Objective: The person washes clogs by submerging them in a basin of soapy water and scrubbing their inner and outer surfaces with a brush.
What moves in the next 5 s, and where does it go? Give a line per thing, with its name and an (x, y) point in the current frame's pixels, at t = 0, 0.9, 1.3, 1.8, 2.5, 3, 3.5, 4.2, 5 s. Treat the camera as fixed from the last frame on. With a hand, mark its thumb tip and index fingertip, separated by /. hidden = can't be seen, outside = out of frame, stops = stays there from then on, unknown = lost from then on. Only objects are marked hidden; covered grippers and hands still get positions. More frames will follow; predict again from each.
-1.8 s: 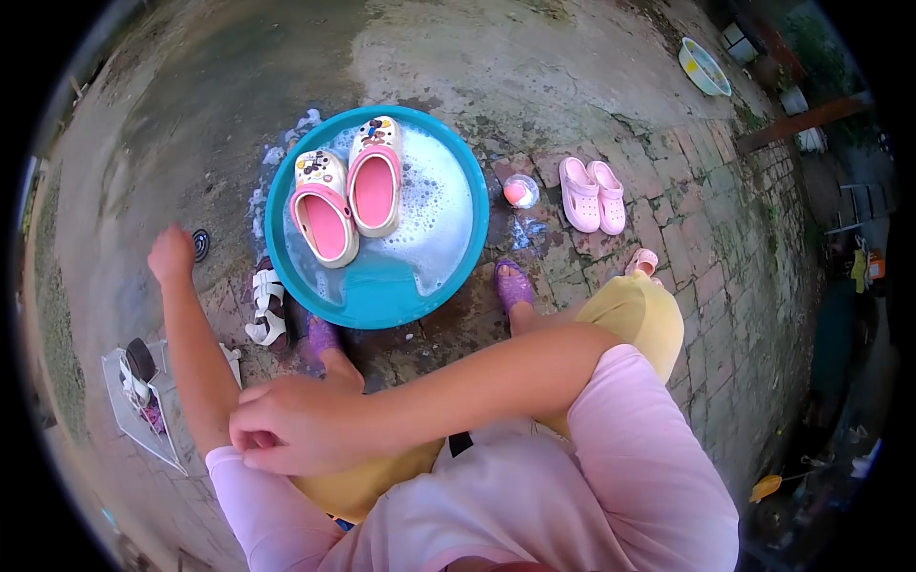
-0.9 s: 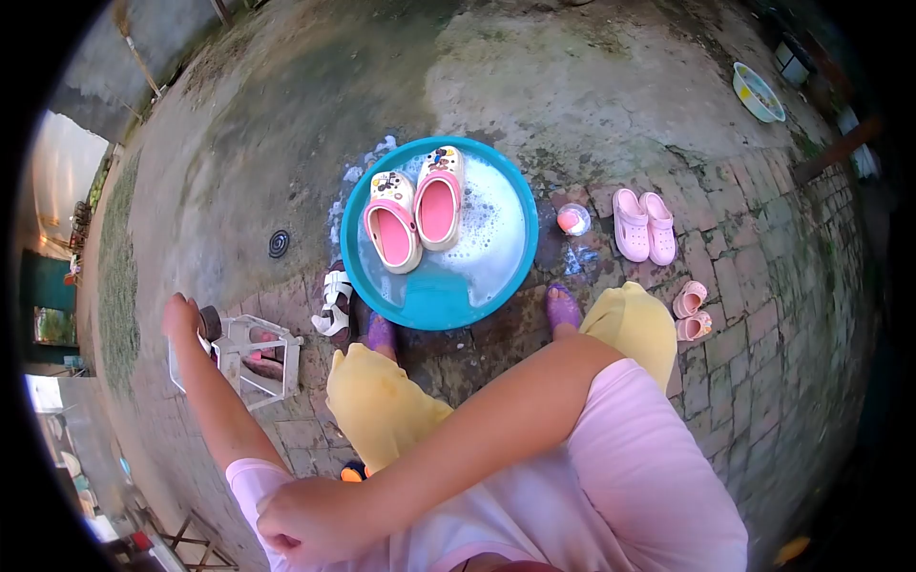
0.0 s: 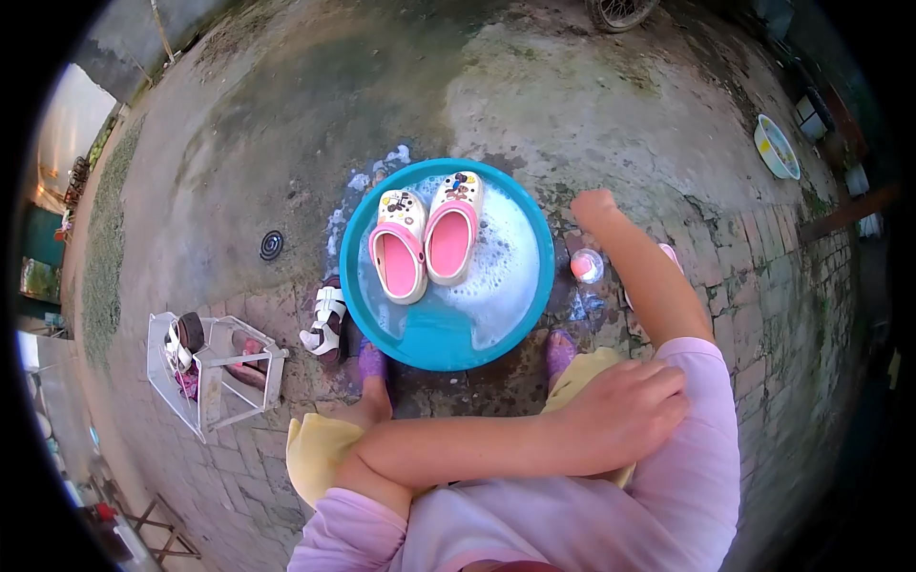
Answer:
white and pink clog with bear charm: (452, 227) (447, 214) (437, 236) (443, 266) (437, 267) (439, 265) (458, 268) (452, 300) (455, 299)
wooden scrub brush with red bristles: hidden hidden (494, 233) (499, 250) (458, 251) (500, 258) (498, 261) (594, 273) (603, 274)
left hand: (673, 424)/(675, 402) (466, 259)/(450, 231) (448, 252)/(437, 244) (459, 294)/(441, 276) (461, 291)/(454, 277) (457, 292)/(437, 265) (448, 264)/(450, 265) (437, 288)/(443, 293) (438, 286)/(448, 291)
right hand: (585, 219)/(584, 215) (486, 253)/(491, 236) (506, 261)/(502, 238) (502, 264)/(498, 246) (471, 269)/(465, 247) (514, 285)/(510, 260) (514, 286)/(507, 258) (593, 290)/(599, 274) (601, 289)/(608, 276)

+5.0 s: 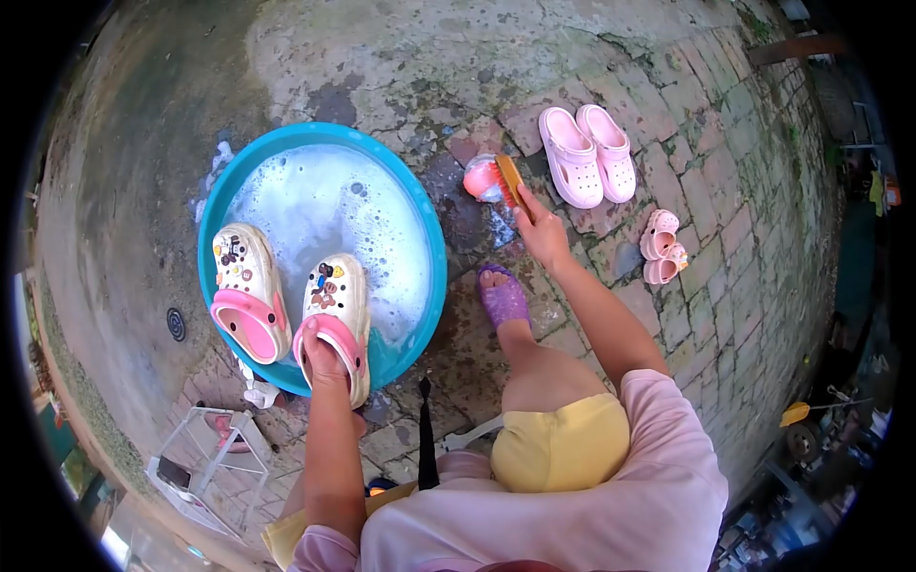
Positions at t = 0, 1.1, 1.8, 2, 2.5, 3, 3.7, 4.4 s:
white and pink clog with bear charm: (334, 323) (335, 323) (336, 325) (335, 323) (336, 324) (332, 326) (344, 384) (334, 385)
wooden scrub brush with red bristles: (514, 187) (521, 239) (518, 244) (526, 255) (524, 252) (530, 272) (381, 408) (335, 351)
left hand: (308, 318)/(329, 303) (306, 317)/(325, 300) (305, 318)/(326, 300) (304, 320)/(324, 301) (304, 318)/(320, 294) (311, 322)/(323, 302) (343, 381)/(346, 349) (336, 376)/(337, 350)
right hand: (517, 211)/(522, 187) (529, 266)/(530, 238) (530, 273)/(525, 246) (536, 285)/(529, 259) (537, 280)/(527, 255) (544, 270)/(529, 282) (410, 427)/(388, 399) (359, 369)/(337, 348)

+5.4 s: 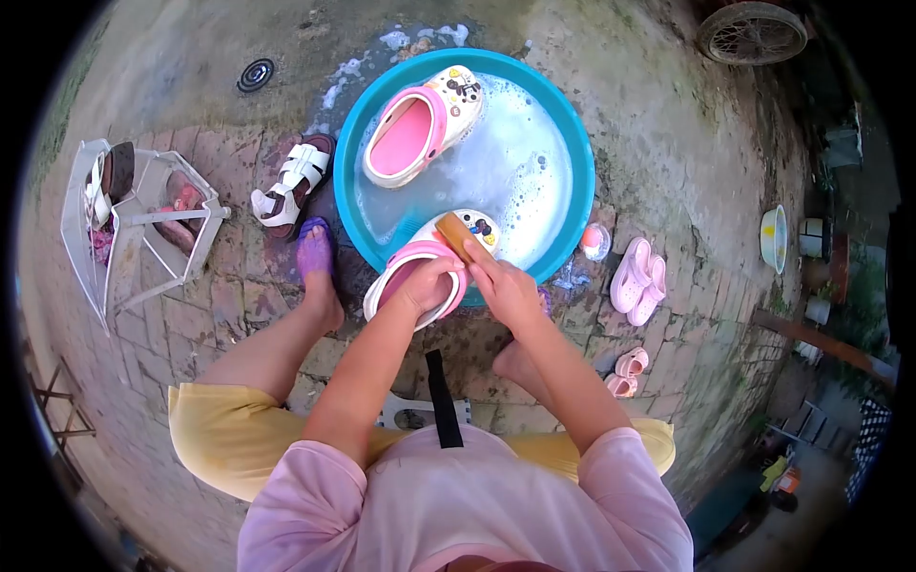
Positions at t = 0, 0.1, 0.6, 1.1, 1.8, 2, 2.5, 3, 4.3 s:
wooden scrub brush with red bristles: (462, 243) (450, 224) (485, 230) (481, 279) (469, 224) (483, 285) (495, 255) (496, 247) (483, 261)
left hand: (461, 268)/(474, 256) (457, 261)/(471, 247) (456, 264)/(468, 247) (458, 260)/(472, 246) (455, 258)/(469, 247) (459, 260)/(474, 247) (456, 251)/(466, 242) (454, 244)/(464, 229) (454, 233)/(470, 225)
right hand: (476, 270)/(472, 243) (466, 251)/(460, 226) (483, 253)/(488, 226) (481, 298)/(488, 270) (474, 249)/(479, 223) (484, 312)/(488, 286) (489, 271)/(504, 245) (496, 245)/(508, 229) (481, 288)/(485, 260)

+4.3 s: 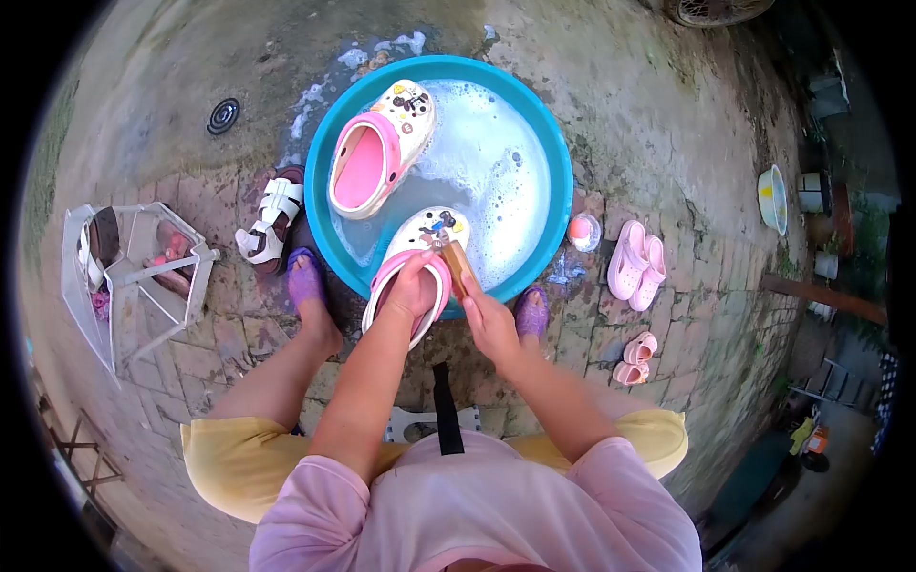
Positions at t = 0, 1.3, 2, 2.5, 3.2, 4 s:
white and pink clog with bear charm: (417, 267) (391, 300) (395, 288) (405, 282) (403, 290) (422, 278)
wooden scrub brush with red bristles: (461, 273) (500, 288) (462, 276) (483, 279) (436, 293) (425, 298)
left hand: (427, 250)/(445, 238) (432, 287)/(436, 283) (436, 301)/(439, 300) (441, 308)/(442, 298) (451, 322)/(449, 313) (408, 277)/(422, 264)
right hand: (463, 301)/(463, 272) (515, 290)/(520, 286) (472, 258)/(481, 273) (488, 261)/(497, 278) (450, 278)/(457, 289) (410, 332)/(432, 311)

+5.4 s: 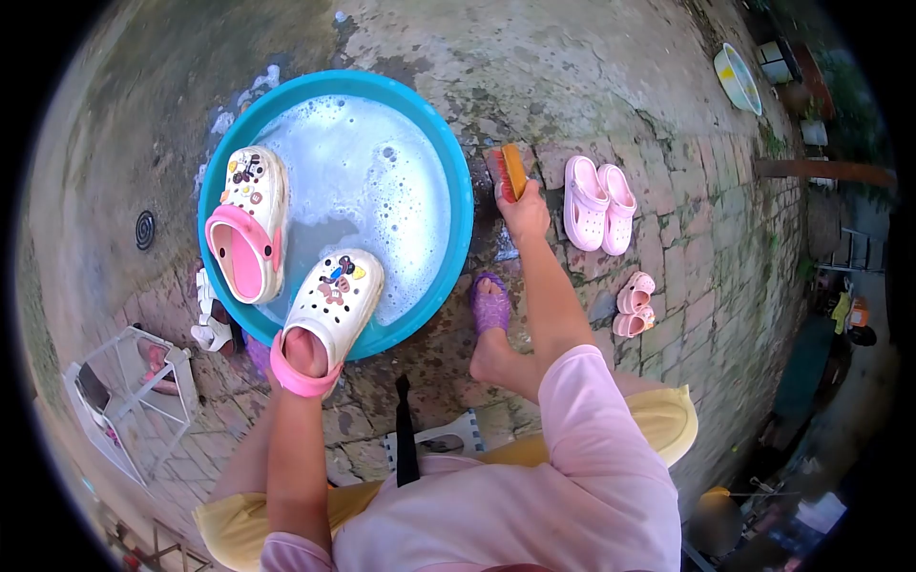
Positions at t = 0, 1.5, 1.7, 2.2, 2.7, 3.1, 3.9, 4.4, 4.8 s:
white and pink clog with bear charm: hidden hidden hidden (327, 315) (326, 317) (322, 320) (324, 384) (324, 385) (331, 383)
wooden scrub brush with red bristles: (512, 177) (553, 192) (553, 193) (517, 214) (509, 216) (518, 256) (349, 410) (308, 395) (297, 394)
right hand: (501, 192)/(524, 187) (531, 194)/(547, 193) (528, 195)/(545, 195) (505, 225)/(520, 202) (500, 226)/(506, 203) (532, 232)/(506, 236) (363, 430)/(348, 399) (323, 411)/(304, 384) (313, 410)/(294, 385)

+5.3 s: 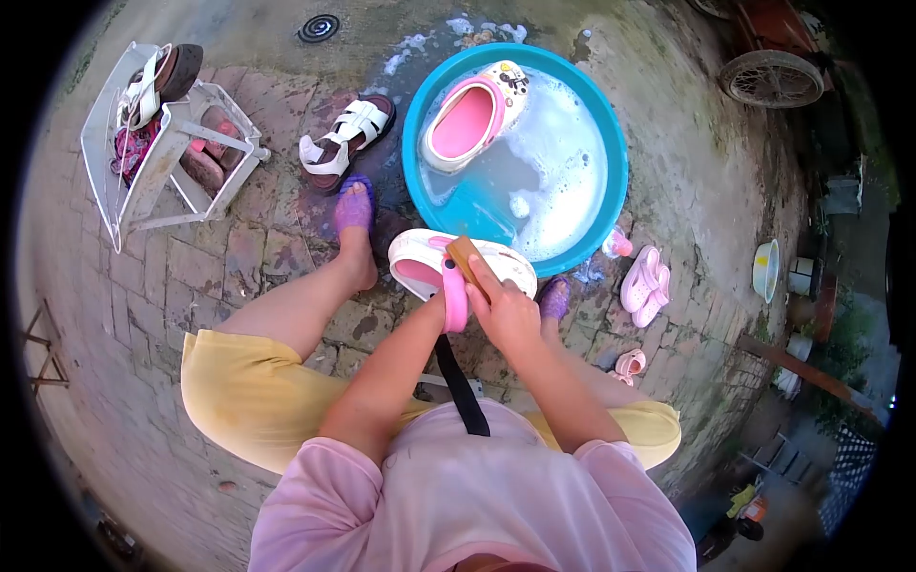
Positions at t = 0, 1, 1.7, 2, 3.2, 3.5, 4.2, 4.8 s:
wooden scrub brush with red bristles: (471, 267) (516, 282) (507, 272) (471, 264) (467, 275) (465, 280) (432, 255) (469, 299)
left hand: (489, 271)/(499, 264) (495, 262)/(500, 255) (473, 240)/(489, 235) (471, 244)/(491, 237) (468, 248)/(486, 243) (468, 246)/(486, 242) (474, 245)/(492, 243) (476, 256)/(493, 255)
right hand: (473, 286)/(476, 254) (511, 302)/(519, 275) (513, 295)/(519, 266) (473, 288)/(479, 258) (482, 286)/(486, 257) (475, 292)/(480, 262) (443, 288)/(444, 257) (472, 314)/(470, 282)

